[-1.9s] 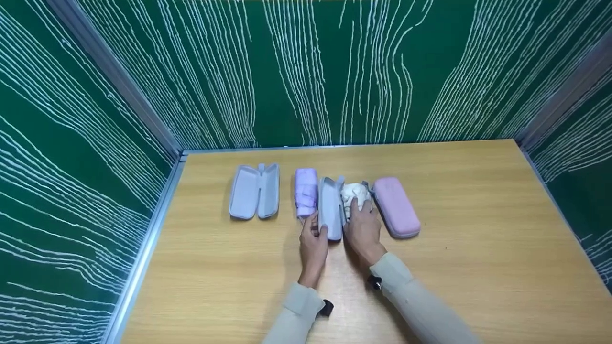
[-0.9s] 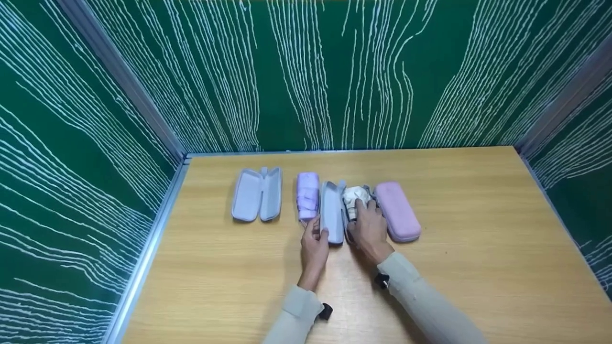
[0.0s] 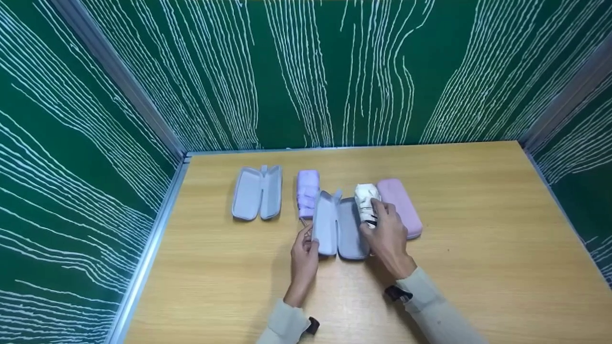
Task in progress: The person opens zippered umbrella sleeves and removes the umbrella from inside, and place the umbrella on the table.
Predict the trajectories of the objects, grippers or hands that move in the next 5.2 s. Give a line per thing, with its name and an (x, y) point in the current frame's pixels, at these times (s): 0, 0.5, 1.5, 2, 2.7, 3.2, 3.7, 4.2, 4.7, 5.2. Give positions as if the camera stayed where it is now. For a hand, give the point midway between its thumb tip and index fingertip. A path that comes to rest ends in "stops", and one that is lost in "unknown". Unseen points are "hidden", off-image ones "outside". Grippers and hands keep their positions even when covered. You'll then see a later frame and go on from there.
open gray umbrella case: (338, 226) (329, 238) (306, 250) (293, 254) (281, 256) (273, 260) (259, 256) (253, 254) stops
cream folded umbrella: (368, 206) (371, 208) (360, 217) (354, 225) (343, 236) (342, 237) (330, 243) (315, 249) stops
left hand: (326, 231) (314, 243) (287, 256) (273, 261) (261, 265) (253, 270) (240, 267) (234, 266) (231, 263) (254, 240)
right hand: (382, 209) (385, 211) (374, 219) (368, 226) (355, 236) (353, 238) (338, 244) (323, 249) (323, 248) (347, 235)

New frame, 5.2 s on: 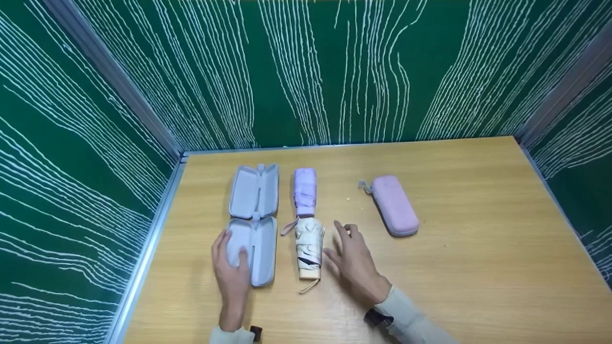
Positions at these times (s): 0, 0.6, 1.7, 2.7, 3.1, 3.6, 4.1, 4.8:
left hand: (250, 239) (318, 224) (372, 216) (391, 217) (396, 217) (405, 220) stops
right hand: (343, 233) (359, 224) (394, 215) (408, 213) (407, 216) (411, 218) (418, 207) (410, 184)

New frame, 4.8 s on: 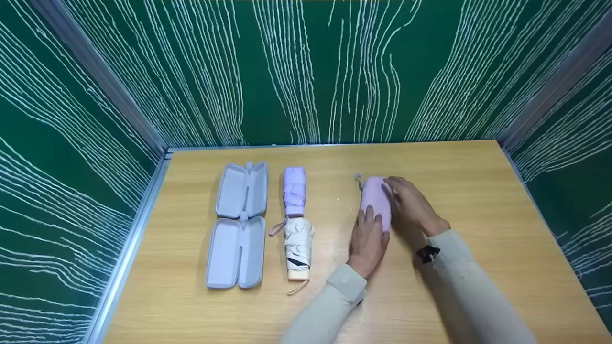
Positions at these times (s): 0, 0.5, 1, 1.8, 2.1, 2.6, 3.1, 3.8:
pink zippered umbrella case: (375, 205) (373, 207) (374, 210) (373, 212) (373, 212) (374, 214) (378, 215) (382, 217)
left hand: (394, 222) (393, 226) (390, 228) (388, 228) (388, 230) (386, 232) stops
right hand: (399, 184) (388, 179) (382, 178) (379, 181) (378, 185) (380, 188) (387, 190) (394, 192)

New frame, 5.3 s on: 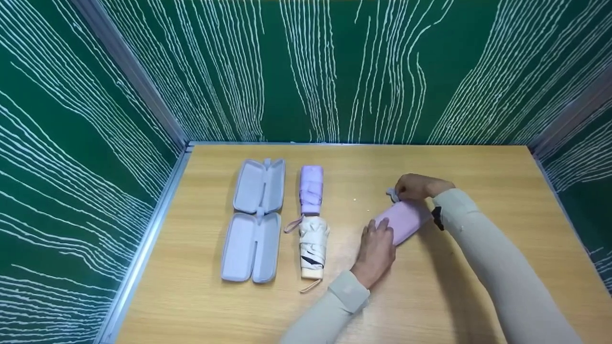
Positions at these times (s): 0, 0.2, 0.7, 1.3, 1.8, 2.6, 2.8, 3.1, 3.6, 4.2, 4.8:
right hand: (411, 195) (415, 194) (414, 197) (414, 194) (419, 193) (422, 194) (425, 194) (428, 194) (436, 201) (445, 205) (449, 211)

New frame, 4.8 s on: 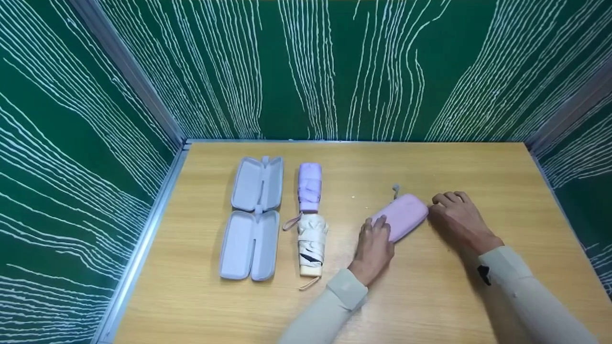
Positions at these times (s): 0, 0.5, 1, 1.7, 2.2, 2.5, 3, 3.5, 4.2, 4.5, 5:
right hand: (448, 208) (448, 213) (446, 216) (445, 217) (445, 217) (441, 218) (437, 219) (434, 220) (430, 224) (428, 226) (425, 228)

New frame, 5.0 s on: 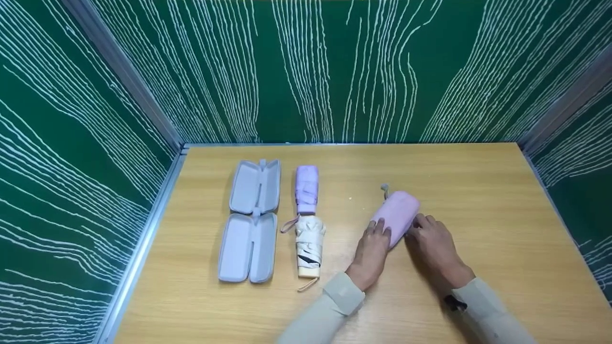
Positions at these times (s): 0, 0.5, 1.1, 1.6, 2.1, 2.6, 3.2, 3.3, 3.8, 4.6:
right hand: (421, 228) (419, 231) (422, 231) (420, 233) (421, 239) (419, 244) stops

